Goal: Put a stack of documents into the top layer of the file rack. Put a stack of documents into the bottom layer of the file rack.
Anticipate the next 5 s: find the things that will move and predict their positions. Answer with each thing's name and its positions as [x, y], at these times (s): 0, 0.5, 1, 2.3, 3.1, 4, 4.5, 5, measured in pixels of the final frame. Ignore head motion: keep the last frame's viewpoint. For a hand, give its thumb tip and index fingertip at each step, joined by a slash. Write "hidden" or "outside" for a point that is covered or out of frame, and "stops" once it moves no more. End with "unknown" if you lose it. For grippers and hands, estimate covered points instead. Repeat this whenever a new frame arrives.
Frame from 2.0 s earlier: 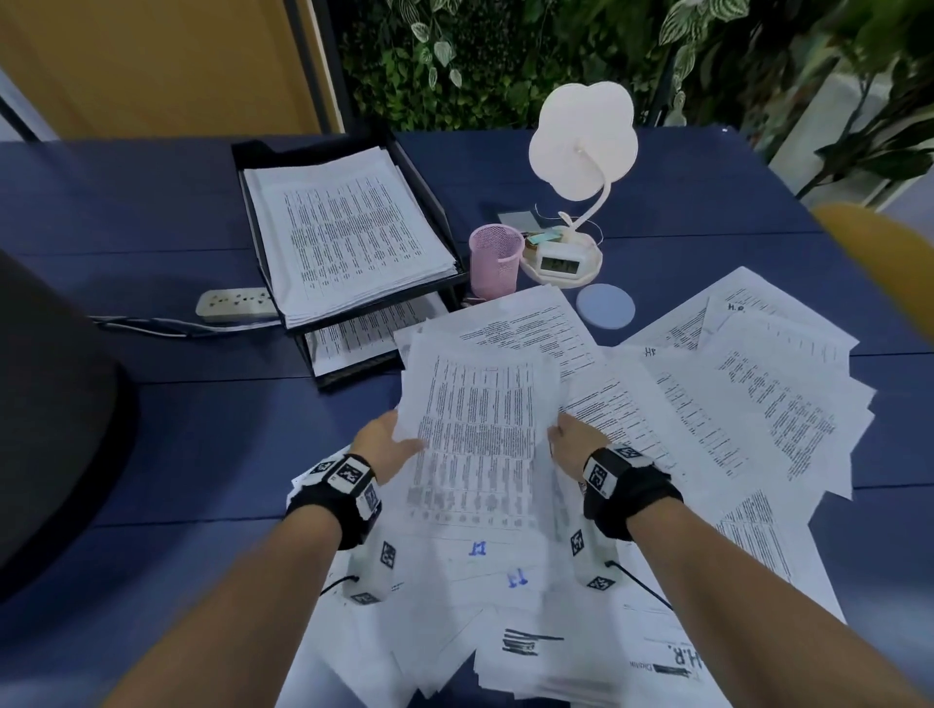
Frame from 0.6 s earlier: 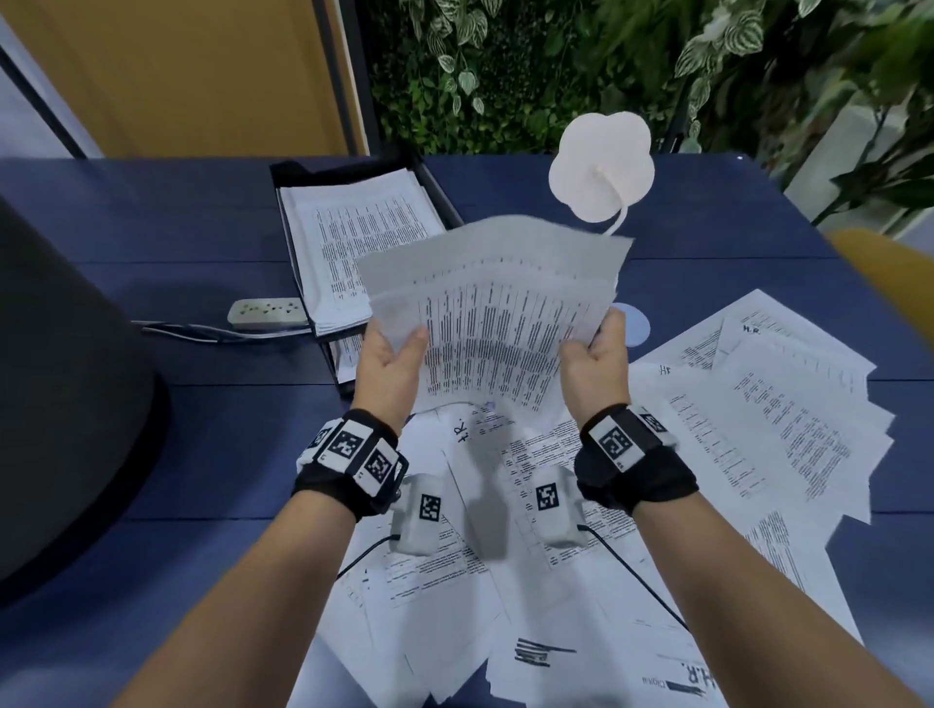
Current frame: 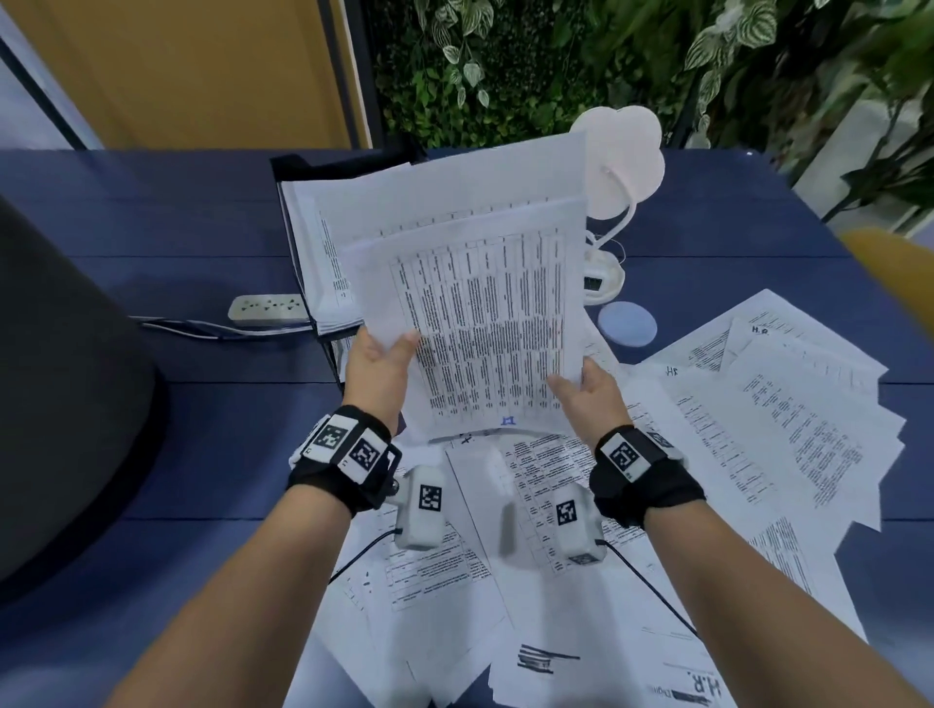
stack of printed sheets with small blue mark: [470, 299] [398, 282] [374, 237] [377, 247] stops
stack of printed table sheets: hidden hidden hidden [530, 410] [554, 439] [506, 475] [500, 491] [479, 442]
left hand: [416, 332]/[406, 309] [340, 314]/[318, 290] [337, 286]/[311, 235] [401, 390]/[401, 353] [500, 429]/[480, 405] [425, 449]/[424, 435] [436, 451]/[418, 441] [412, 439]/[403, 406]
right hand: [545, 370]/[551, 366] [515, 369]/[503, 367] [488, 300]/[474, 296] [564, 404]/[569, 393] [622, 449]/[693, 443] [601, 458]/[618, 448] [591, 405]/[580, 396] [591, 404]/[625, 402]

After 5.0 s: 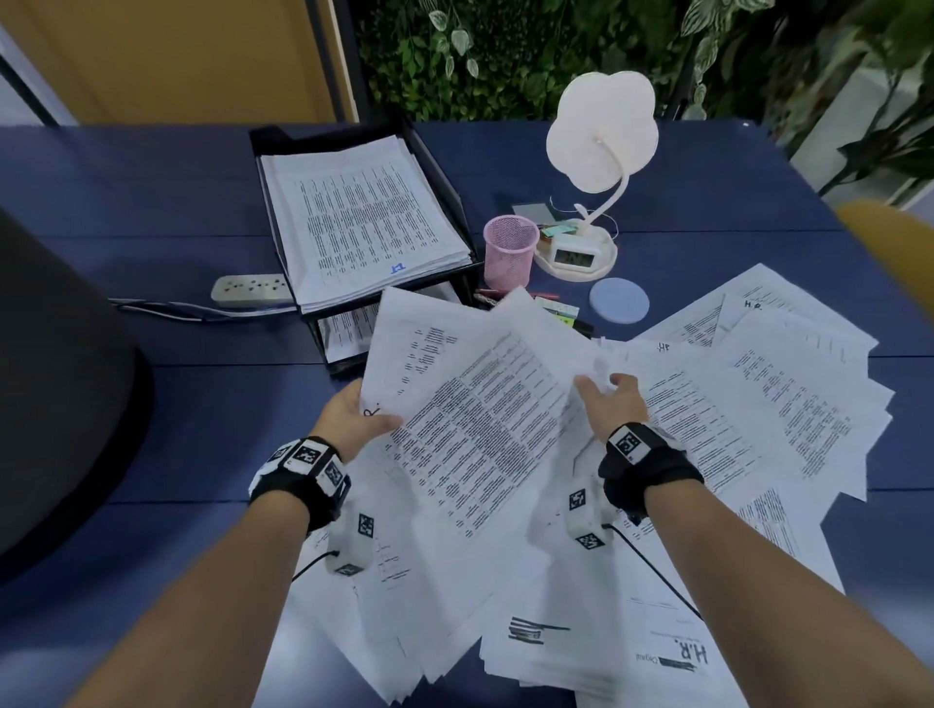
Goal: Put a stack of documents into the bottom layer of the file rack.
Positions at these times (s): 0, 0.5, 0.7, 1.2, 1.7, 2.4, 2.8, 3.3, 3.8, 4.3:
stack of printed table sheets: [470, 420] [475, 430] [485, 433] [501, 444] [506, 429] [488, 361] [484, 294] [471, 305] [419, 222] [360, 174]
left hand: [401, 419]/[392, 386] [396, 418]/[380, 415] [392, 423]/[384, 435] [407, 397]/[400, 389] [399, 404]/[404, 416] [423, 384]/[426, 357] [407, 328]/[390, 292] [410, 330]/[404, 317] [361, 345]/[328, 299] [307, 279]/[304, 241]
right hand: [582, 381]/[616, 379] [563, 415]/[564, 422] [574, 406]/[587, 416] [575, 386]/[581, 394] [599, 388]/[599, 391] [546, 368]/[550, 357] [551, 317]/[567, 288] [535, 393]/[542, 377] [502, 329]/[497, 324] [466, 252]/[454, 244]

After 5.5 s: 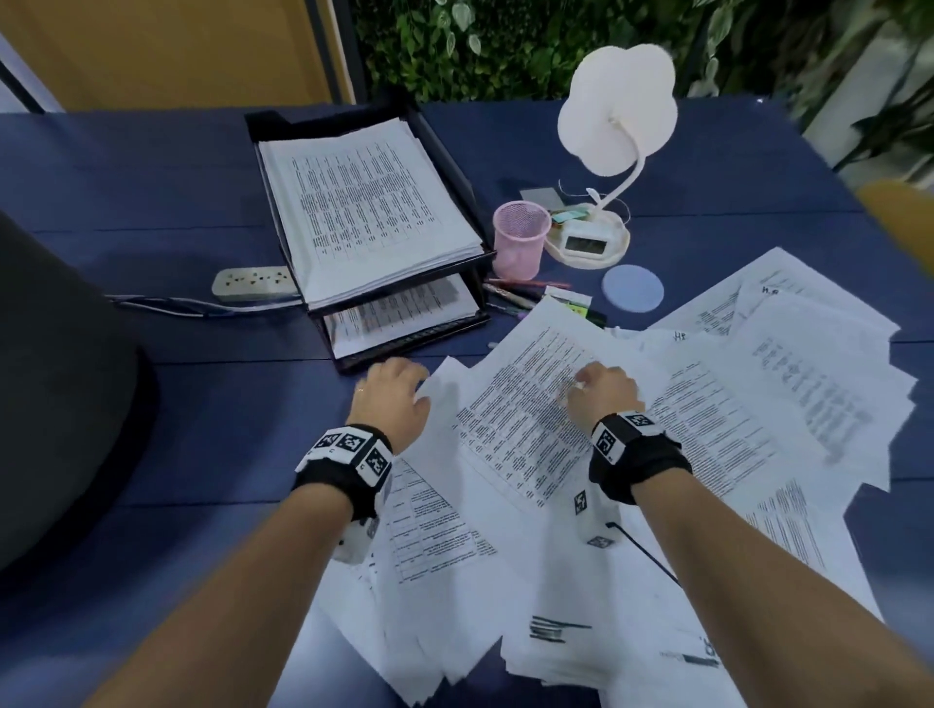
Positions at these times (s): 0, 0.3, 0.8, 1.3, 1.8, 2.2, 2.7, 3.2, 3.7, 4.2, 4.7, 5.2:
stack of printed table sheets: [522, 413] [535, 407] [516, 411] [519, 499] [521, 517] [520, 513] [502, 455] [482, 466] [456, 408] [487, 263] [488, 281] [485, 297]
left hand: [424, 393]/[425, 370] [463, 424]/[439, 386] [430, 407]/[439, 400] [456, 473]/[447, 428] [469, 463]/[461, 443] [479, 454]/[461, 400] [439, 414]/[427, 391] [429, 425]/[410, 403] [396, 393]/[389, 367] [412, 294]/[389, 261] [435, 327]/[412, 296] [445, 332]/[414, 322]
right hand: [574, 387]/[577, 379] [606, 415]/[623, 397] [620, 401]/[623, 389] [613, 403]/[620, 403] [590, 417]/[603, 406] [587, 418]/[595, 412] [596, 372]/[621, 384] [599, 400]/[602, 392] [563, 366]/[594, 351] [561, 280]/[568, 245] [552, 321]/[554, 295] [567, 332]/[566, 292]

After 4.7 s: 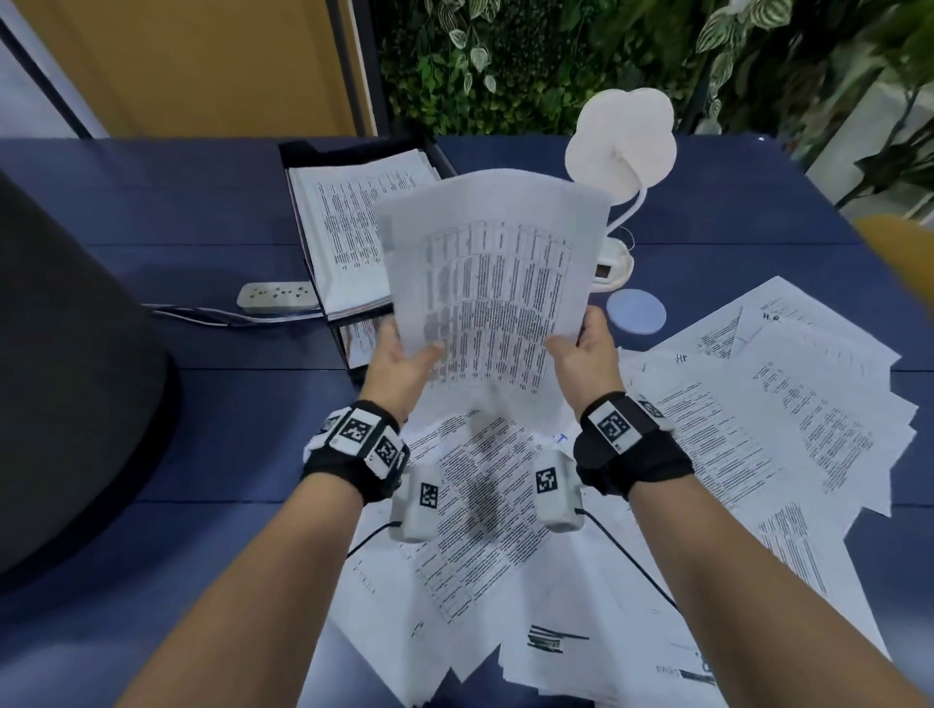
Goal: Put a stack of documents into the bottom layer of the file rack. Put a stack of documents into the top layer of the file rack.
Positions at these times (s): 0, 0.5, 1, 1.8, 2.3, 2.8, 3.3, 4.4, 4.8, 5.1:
stack of printed table sheets: [493, 296] [490, 311] [465, 372] [437, 381] [416, 342] [416, 328] stops
stack of printed sheets marked I.T: [474, 518] [474, 518] [474, 518] [474, 518] [474, 518] [474, 518] [474, 518] [495, 470] [488, 479] [486, 477]
left hand: [443, 338]/[423, 308] [452, 342]/[424, 332] [431, 379]/[418, 369] [398, 442]/[395, 424] [372, 379]/[364, 356] [360, 345]/[351, 337] [375, 377]/[369, 364] [443, 440]/[434, 415] [445, 467]/[426, 411] [447, 470]/[418, 411]
right hand: [553, 336]/[555, 312] [566, 346]/[566, 308] [536, 408]/[534, 394] [501, 381]/[504, 374] [477, 356]/[477, 346] [476, 318]/[477, 316] [508, 337]/[502, 325] [570, 418]/[574, 410] [553, 422]/[569, 400] [543, 423]/[556, 400]

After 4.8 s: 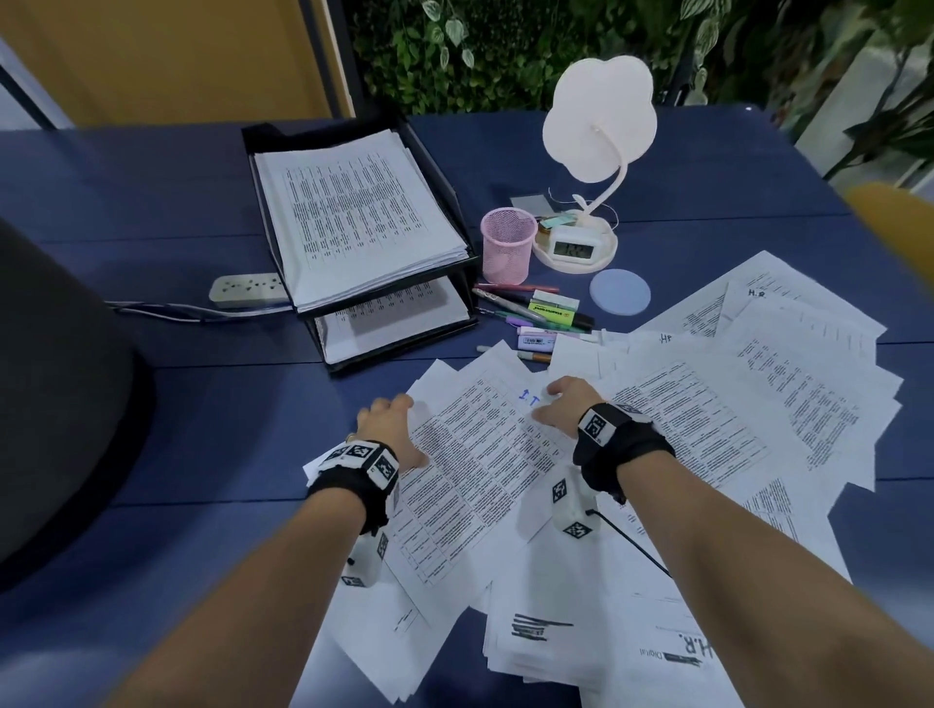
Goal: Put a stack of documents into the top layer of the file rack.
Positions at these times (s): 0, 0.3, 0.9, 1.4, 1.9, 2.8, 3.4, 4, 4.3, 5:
stack of printed sheets marked I.T: [467, 470] [466, 472] [464, 482] [463, 483] [418, 419] [377, 322] [375, 325] [336, 221] [341, 171] [353, 216]
left hand: [427, 458]/[407, 402] [429, 461]/[399, 402] [428, 453]/[393, 408] [426, 455]/[393, 409] [365, 401]/[347, 381] [297, 359]/[268, 325] [294, 344]/[293, 320] [291, 301]/[232, 259] [292, 286]/[282, 248] [321, 278]/[309, 270]
right hand: [535, 409]/[552, 386] [526, 410]/[540, 386] [522, 401]/[525, 399] [511, 393]/[515, 392] [494, 362]/[536, 350] [430, 334]/[439, 300] [444, 364]/[437, 331] [440, 320]/[432, 308] [438, 254]/[439, 242] [443, 239]/[450, 236]

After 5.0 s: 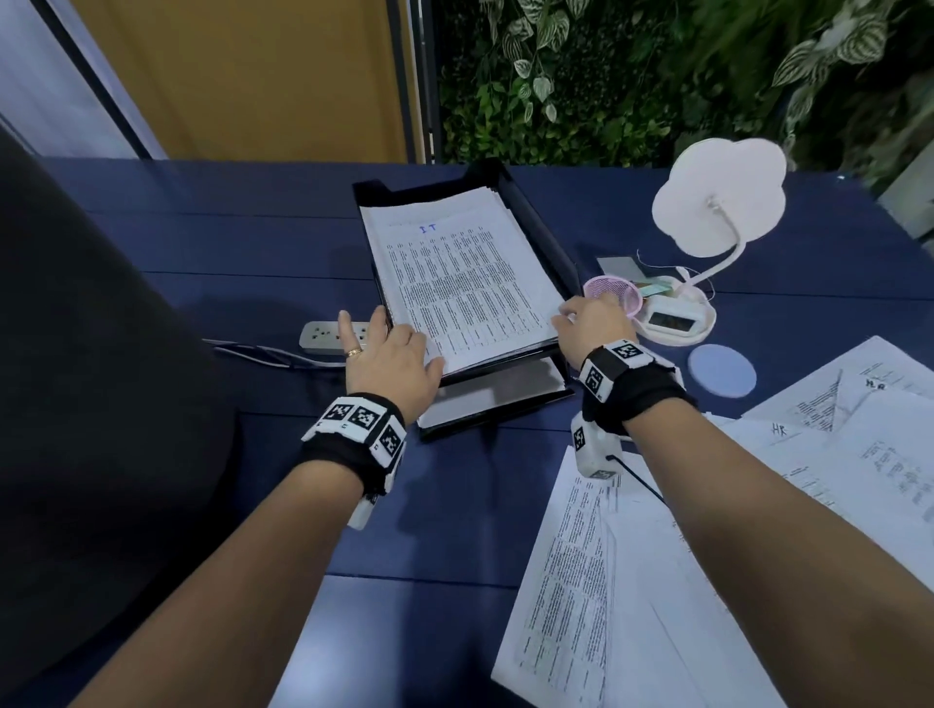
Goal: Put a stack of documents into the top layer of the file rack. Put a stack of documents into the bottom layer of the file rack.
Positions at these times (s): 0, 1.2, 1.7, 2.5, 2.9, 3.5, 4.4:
stack of printed sheets marked H.R.: [657, 584] [730, 617] [726, 618] [571, 581] [557, 596] [520, 582] [520, 595]
left hand: [439, 351]/[421, 337] [630, 550]/[602, 488] [635, 542]/[619, 522] [460, 514]/[445, 466] [528, 523]/[484, 457] [444, 516]/[417, 502] [476, 573]/[444, 499]
right hand: [561, 315]/[563, 310] [763, 536]/[848, 536] [770, 535]/[843, 543] [682, 540]/[718, 511] [675, 495]/[656, 491] [697, 525]/[733, 513] [601, 569]/[603, 553]

